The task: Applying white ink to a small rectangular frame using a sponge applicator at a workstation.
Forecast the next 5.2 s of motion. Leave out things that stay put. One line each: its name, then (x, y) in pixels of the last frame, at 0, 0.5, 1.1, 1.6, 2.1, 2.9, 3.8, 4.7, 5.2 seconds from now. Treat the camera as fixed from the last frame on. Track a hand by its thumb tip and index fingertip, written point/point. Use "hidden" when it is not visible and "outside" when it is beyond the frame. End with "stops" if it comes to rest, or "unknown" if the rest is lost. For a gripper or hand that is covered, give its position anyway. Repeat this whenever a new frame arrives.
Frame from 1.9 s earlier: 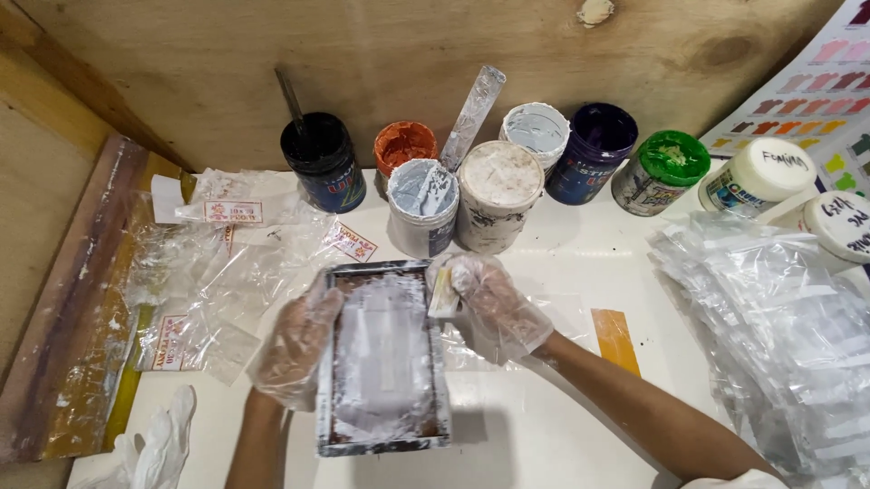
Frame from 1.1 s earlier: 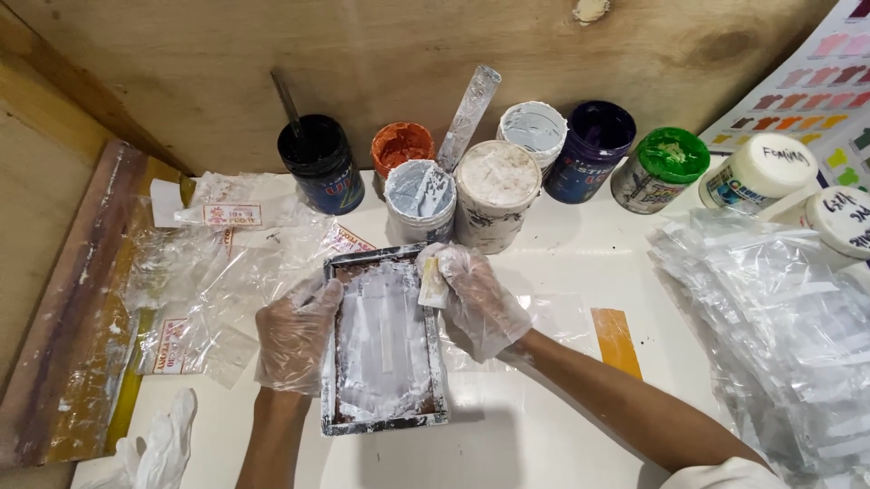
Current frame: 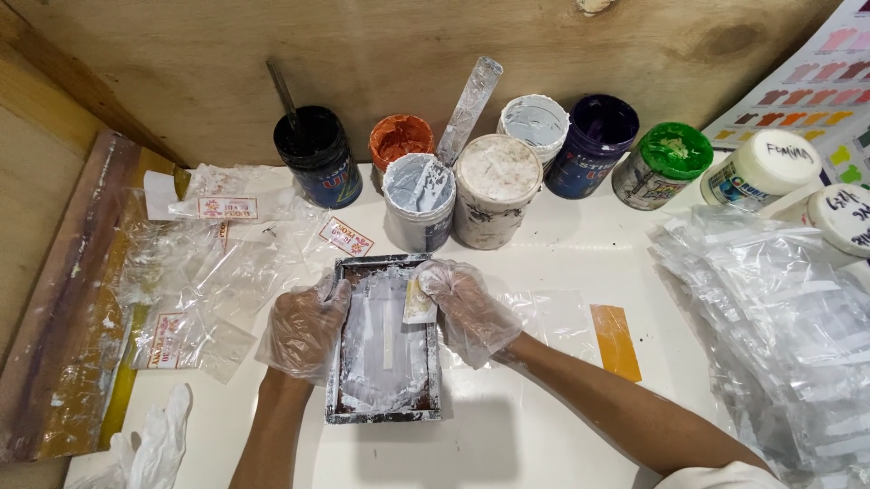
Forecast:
small ink-stained yellow applicator: (419, 299) (416, 303) (385, 294) (385, 287) (449, 251) (473, 269) (475, 271) (474, 274) (400, 301)
left hand: (344, 288)/(326, 305) (356, 285)/(333, 278) (348, 294)/(328, 298) (352, 289)/(322, 303) (348, 289)/(317, 307) (338, 284)/(309, 299) (346, 293)/(318, 309) (352, 292)/(326, 314) (353, 291)/(326, 312)
right hand: (414, 286)/(416, 289) (420, 295)/(416, 303) (440, 296)/(405, 269) (404, 302)/(392, 298) (460, 237)/(457, 257) (480, 255)/(483, 268) (485, 255)/(487, 270) (475, 262)/(480, 277) (402, 298)/(400, 299)

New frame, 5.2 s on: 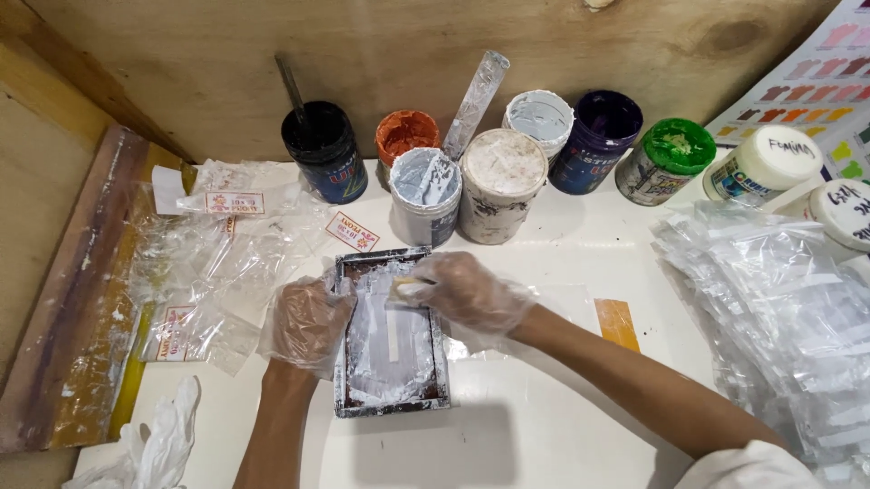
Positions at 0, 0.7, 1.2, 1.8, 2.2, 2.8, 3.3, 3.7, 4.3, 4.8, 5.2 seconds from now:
small rectangular screen-printing frame: (390, 333) (388, 333) (386, 331) (389, 332) (387, 331) (388, 331) (390, 331) (390, 332) (389, 333) (391, 336) (365, 320)
small ink-stained yellow applicator: (406, 291) (385, 314) (393, 393) (416, 277) (433, 273) (432, 273) (422, 277) (386, 289) (386, 371) (449, 264) (453, 262)
left hand: (358, 284)/(331, 304) (361, 284)/(334, 300) (351, 290)/(329, 292) (354, 279)/(330, 301) (361, 280)/(331, 301) (362, 287)/(328, 301) (356, 282)/(324, 296) (366, 292)/(331, 295) (355, 294)/(335, 298) (359, 281)/(333, 303) (313, 272)/(293, 287)
right hand: (409, 288)/(406, 289) (397, 336)/(387, 354) (420, 376)/(409, 387) (424, 271)/(418, 279) (447, 262)/(439, 269) (439, 256)/(430, 260) (416, 272)/(416, 283) (400, 272)/(404, 274) (392, 368)/(408, 387) (451, 251)/(447, 253) (455, 249)/(455, 258)

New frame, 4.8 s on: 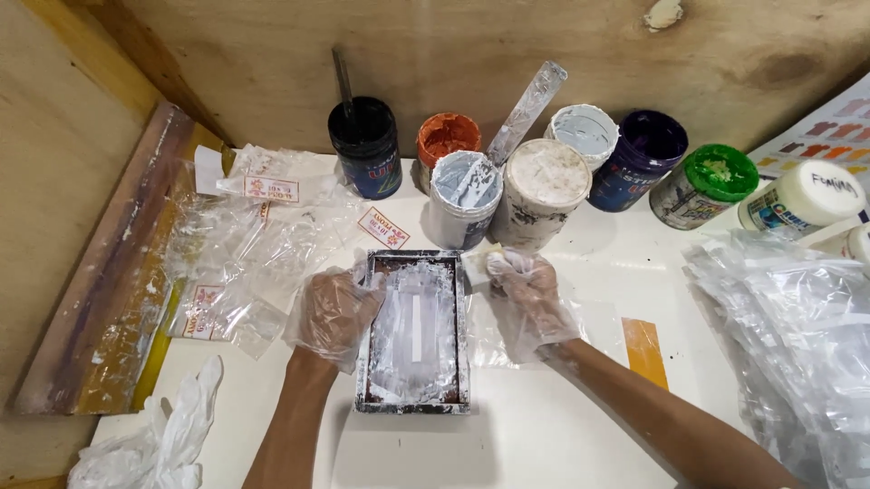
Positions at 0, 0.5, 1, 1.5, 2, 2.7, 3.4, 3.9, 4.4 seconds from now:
small rectangular screen-printing frame: (413, 331) (388, 314) (304, 289) (370, 322) (452, 342) (466, 338) stops
small ink-stained yellow applicator: (483, 265) (487, 264) (507, 252) (518, 253) (512, 274) (499, 272) (498, 271) (488, 275) (501, 264)
left hand: (386, 274)/(358, 293) (342, 260)/(321, 273) (261, 257)/(244, 259) (333, 258)/(313, 262) (402, 274)/(381, 272) (436, 279)/(417, 267) (413, 279)/(401, 260) (411, 287)/(404, 263) (459, 285)/(403, 284)
right hand: (486, 253)/(481, 254) (492, 251)/(490, 259) (518, 244)/(513, 253) (531, 245)/(526, 250) (514, 257)/(510, 274) (501, 252)/(500, 260) (495, 257)/(499, 277) (499, 269)/(491, 266) (504, 250)/(497, 266)

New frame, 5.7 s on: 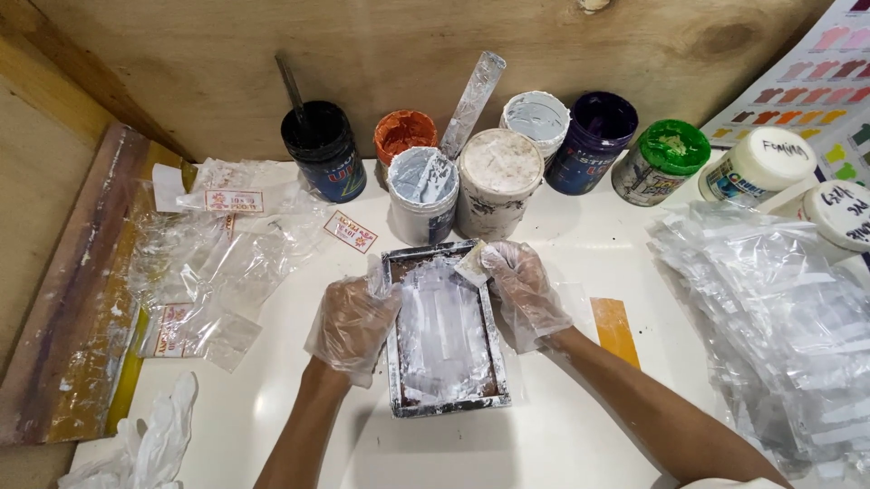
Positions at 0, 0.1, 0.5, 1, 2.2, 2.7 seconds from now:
small ink-stained yellow applicator: (473, 264) (474, 263) (469, 266) (459, 278) (457, 281) (454, 285)
left hand: (395, 288)/(375, 301) (390, 286)/(373, 299) (380, 286)/(371, 300) (379, 288)/(368, 305) (340, 332)/(357, 279) (378, 316)/(360, 271)
right hand: (494, 272)/(491, 280) (488, 268)/(485, 276) (479, 271)/(481, 280) (457, 273)/(450, 280) (461, 269)/(466, 272) (459, 279)/(470, 284)

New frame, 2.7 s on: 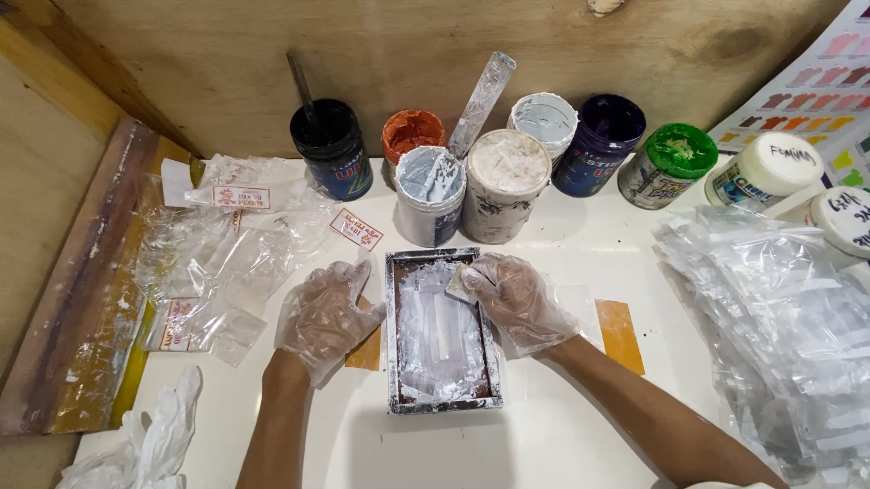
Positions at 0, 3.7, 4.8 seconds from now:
small ink-stained yellow applicator: (461, 283) (451, 347) (475, 272)
left hand: (385, 311)/(368, 266) (338, 287)/(346, 279) (319, 285)/(326, 273)
right hand: (466, 277)/(477, 282) (466, 344)/(458, 343) (470, 266)/(470, 279)

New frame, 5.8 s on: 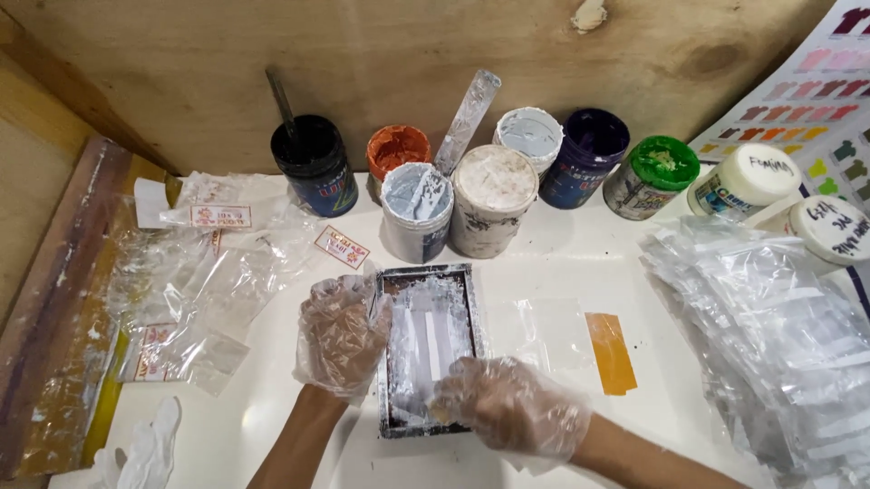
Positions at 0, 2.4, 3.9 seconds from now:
small rectangular screen-printing frame: (432, 350) (549, 331) (465, 340)
small ink-stained yellow applicator: (439, 409) (570, 275) (486, 288)
left hand: (337, 310)/(345, 294) (316, 309)/(316, 285) (309, 299)/(313, 285)
right hand: (469, 380)/(449, 361) (586, 305)/(628, 325) (497, 316)/(523, 336)

